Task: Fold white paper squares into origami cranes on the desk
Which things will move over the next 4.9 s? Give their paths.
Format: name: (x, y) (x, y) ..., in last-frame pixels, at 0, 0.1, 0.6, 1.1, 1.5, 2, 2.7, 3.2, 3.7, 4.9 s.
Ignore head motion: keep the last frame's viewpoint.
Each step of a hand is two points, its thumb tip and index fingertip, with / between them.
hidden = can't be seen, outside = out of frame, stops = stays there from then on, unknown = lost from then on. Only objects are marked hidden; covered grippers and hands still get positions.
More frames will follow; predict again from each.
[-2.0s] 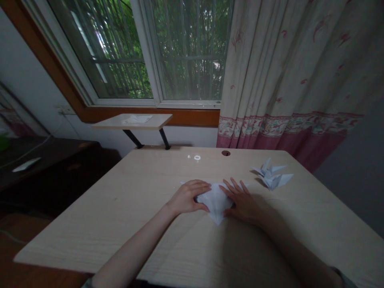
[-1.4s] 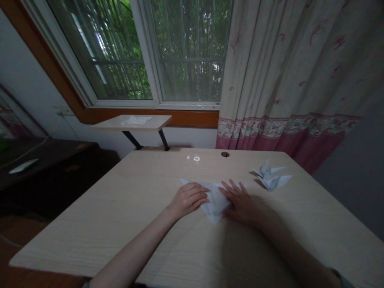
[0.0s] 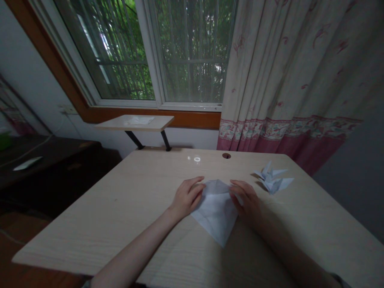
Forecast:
white paper square: (215, 208) (215, 207) (215, 204) (214, 203) (214, 204) (213, 203) (214, 200) (215, 200) (216, 200) (211, 201)
left hand: (199, 192)/(204, 187) (199, 191)/(205, 186) (200, 189)/(207, 180) (203, 191)/(206, 181) (207, 197)/(208, 183) (209, 203)/(209, 185) unknown
right hand: (234, 195)/(228, 188) (233, 195)/(228, 186) (228, 194)/(223, 182) (225, 198)/(223, 183) (224, 199)/(223, 183) (225, 200)/(225, 187) (224, 195)/(232, 182) (231, 189)/(233, 180) (242, 186)/(244, 176) (230, 203)/(224, 185)

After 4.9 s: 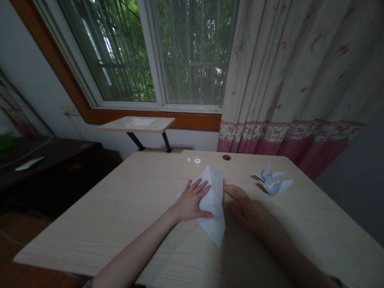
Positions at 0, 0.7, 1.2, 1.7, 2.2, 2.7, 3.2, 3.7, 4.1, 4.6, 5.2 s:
white paper square: (211, 203) (203, 203) (204, 205) (204, 205) (205, 206) (207, 207) (207, 207) (207, 207) (204, 202) (206, 196) (206, 196)
left hand: (212, 218)/(212, 186) (184, 180)/(193, 169) (195, 192)/(202, 184) (201, 190)/(202, 191) (205, 198)/(210, 189) (206, 201)/(210, 191) (206, 201)/(210, 191) (206, 201)/(211, 192) (205, 197)/(206, 189) (204, 199)/(206, 187) (205, 201)/(206, 186)
right hand: (230, 205)/(225, 187) (219, 220)/(212, 196) (217, 223)/(210, 199) (217, 221)/(210, 200) (218, 216)/(210, 202) (219, 215)/(212, 203) (221, 241)/(213, 201) (218, 219)/(211, 205) (219, 220)/(212, 213) (218, 219)/(211, 206) (222, 210)/(213, 198)

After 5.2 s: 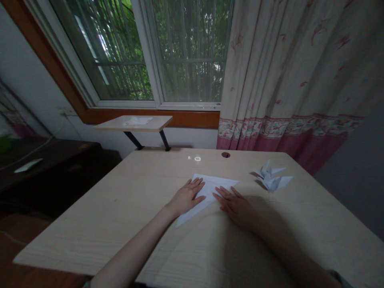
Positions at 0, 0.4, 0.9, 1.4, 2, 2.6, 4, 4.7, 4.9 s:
white paper square: (205, 194) (206, 194) (205, 194) (205, 193) (205, 192) (205, 190) (208, 190) (214, 208) (214, 209)
left hand: (205, 198)/(206, 184) (205, 198)/(206, 184) (205, 198)/(205, 184) (204, 196)/(204, 183) (203, 194)/(203, 183) (198, 186)/(202, 175) (199, 185)/(201, 189) (206, 204)/(210, 194) (206, 205)/(210, 192)
right hand: (222, 207)/(213, 196) (224, 200)/(218, 189) (226, 197)/(221, 186) (231, 196)/(222, 190) (225, 200)/(218, 192) (225, 200)/(217, 191) (233, 188)/(228, 175) (233, 188)/(226, 183) (231, 191)/(224, 186)

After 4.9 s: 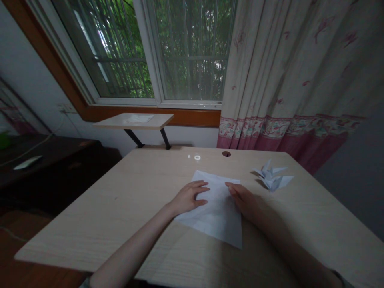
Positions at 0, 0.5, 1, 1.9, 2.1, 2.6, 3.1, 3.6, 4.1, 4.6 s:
white paper square: (214, 207) (210, 195) (211, 189) (213, 182) (213, 180) (216, 180) (219, 183) (217, 190) stops
left hand: (206, 203)/(210, 190) (206, 195)/(204, 182) (206, 193)/(206, 185) (211, 204)/(211, 203) (206, 197)/(208, 195) (208, 197)/(207, 189) (207, 195)/(208, 190) (213, 211)/(208, 203) (217, 218)/(209, 211) (211, 210)/(215, 195)
right hand: (231, 190)/(224, 185) (226, 203)/(218, 197) (226, 203)/(218, 193) (225, 216)/(217, 196) (226, 208)/(218, 195) (230, 195)/(227, 197) (234, 188)/(235, 183) (233, 187)/(237, 174) (235, 184)/(238, 174) (237, 186)/(238, 179)

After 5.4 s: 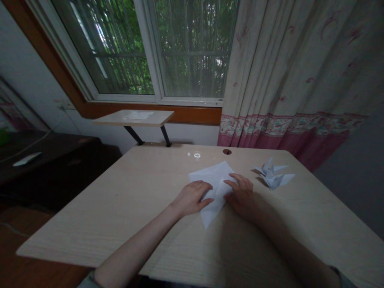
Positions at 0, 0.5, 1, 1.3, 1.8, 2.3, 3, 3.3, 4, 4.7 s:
left hand: (213, 201)/(213, 190) (214, 204)/(219, 195) (214, 205)/(221, 200) (213, 203)/(219, 197) stops
right hand: (229, 193)/(226, 183) (230, 192)/(225, 181) (230, 191)/(226, 181) (230, 187)/(229, 186) (231, 190)/(231, 195) (230, 192)/(232, 197) (228, 204)/(229, 207) (228, 210)/(230, 212) (227, 219)/(230, 221) (228, 229)/(229, 229)

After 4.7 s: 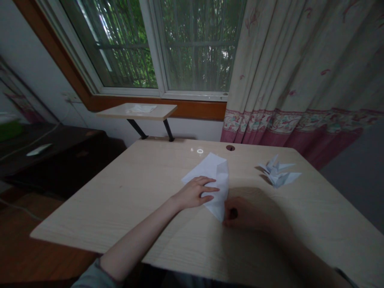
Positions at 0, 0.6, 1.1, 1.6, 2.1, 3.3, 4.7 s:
white paper square: (212, 182) (214, 181) (215, 180) stops
left hand: (213, 199)/(220, 192) (210, 193)/(220, 191) (204, 188)/(219, 191) (203, 188)/(218, 190) (207, 188)/(216, 187) (213, 200)/(217, 197) (203, 176)/(201, 178)
right hand: (229, 223)/(230, 224) (234, 188)/(235, 195) (230, 192)/(231, 196) (229, 193)/(231, 197) (230, 190)/(228, 192) (234, 186)/(230, 190) (232, 185)/(233, 191)

